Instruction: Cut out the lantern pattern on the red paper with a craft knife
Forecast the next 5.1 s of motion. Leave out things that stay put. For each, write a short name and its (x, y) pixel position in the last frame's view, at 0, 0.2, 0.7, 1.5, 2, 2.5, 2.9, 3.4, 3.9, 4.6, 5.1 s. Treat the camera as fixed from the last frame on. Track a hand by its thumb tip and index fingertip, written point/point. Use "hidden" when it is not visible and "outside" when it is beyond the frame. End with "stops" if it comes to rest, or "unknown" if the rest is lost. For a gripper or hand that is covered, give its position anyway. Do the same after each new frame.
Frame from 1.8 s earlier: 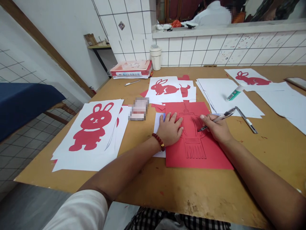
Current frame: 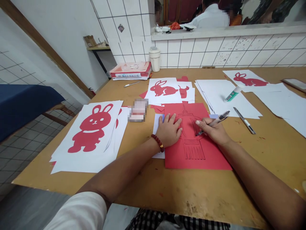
black and clear pen: (213, 123) (213, 123) (214, 123) (215, 120) (216, 120) (216, 119) (216, 118) (217, 118) (216, 119) (215, 113) (213, 114)
right hand: (196, 121)/(207, 131) (196, 121)/(207, 131) (197, 120)/(206, 130) (200, 114)/(209, 127) (200, 114)/(208, 125) (200, 113)/(208, 125) (200, 113)/(208, 124) (200, 113)/(207, 124) (199, 113)/(207, 124) (199, 107)/(206, 118) (198, 109)/(207, 119)

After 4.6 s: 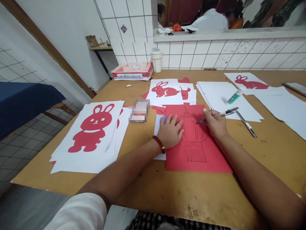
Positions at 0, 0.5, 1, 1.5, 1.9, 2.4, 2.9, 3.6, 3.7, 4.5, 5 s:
black and clear pen: (217, 116) (214, 116) (215, 115) (215, 115) (215, 115) (214, 115) (213, 115) (213, 115) (213, 115) (224, 114) (221, 116)
right hand: (201, 109)/(208, 121) (199, 111)/(209, 122) (199, 110)/(209, 121) (200, 110)/(208, 121) (199, 110)/(208, 121) (198, 110)/(207, 120) (197, 110)/(206, 120) (196, 111)/(204, 119) (196, 111)/(204, 119) (217, 103)/(213, 114) (211, 106)/(209, 118)

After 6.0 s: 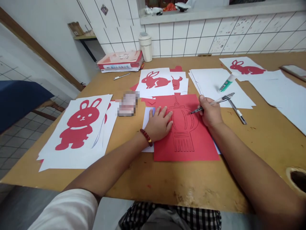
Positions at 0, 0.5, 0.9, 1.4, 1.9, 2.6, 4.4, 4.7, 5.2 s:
black and clear pen: (212, 103) (211, 104) (237, 105) (200, 102) stops
right hand: (200, 94)/(200, 107) (199, 96)/(202, 107) (223, 94)/(223, 107) (185, 98)/(191, 109) (185, 96)/(193, 108) (184, 98)/(194, 108) stops

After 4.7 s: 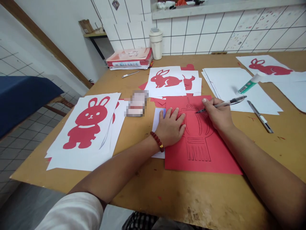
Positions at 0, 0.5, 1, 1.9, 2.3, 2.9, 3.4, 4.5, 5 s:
black and clear pen: (221, 105) (220, 105) (220, 105) (220, 105) (221, 105) (225, 105) (222, 111) stops
right hand: (201, 99)/(210, 111) (200, 100)/(209, 111) (200, 100)/(211, 111) (201, 102)/(211, 113) (200, 102)/(212, 113) (204, 102)/(214, 113) (203, 106)/(213, 117) stops

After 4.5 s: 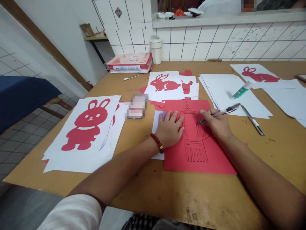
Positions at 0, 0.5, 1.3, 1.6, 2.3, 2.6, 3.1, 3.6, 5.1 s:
right hand: (200, 111)/(210, 121) (199, 110)/(210, 122) (199, 111)/(211, 122) (198, 111)/(210, 123) (197, 112)/(210, 123) (197, 113)/(210, 123) (197, 113)/(210, 124) (197, 114)/(210, 124) (196, 116)/(210, 126)

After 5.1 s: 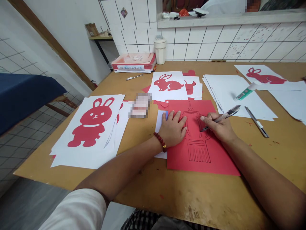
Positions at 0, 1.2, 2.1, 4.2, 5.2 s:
black and clear pen: (220, 119) (219, 121) (218, 122) hidden (230, 111)
red paper with lantern drawing: (197, 134) (197, 134) (197, 134) (210, 140) (202, 140)
left hand: (186, 127)/(185, 117) (186, 127)/(185, 117) (186, 127)/(185, 117) (198, 136)/(194, 123) (197, 138)/(188, 114)
right hand: (200, 116)/(213, 127) (198, 121)/(210, 130) (198, 123)/(211, 131) unknown

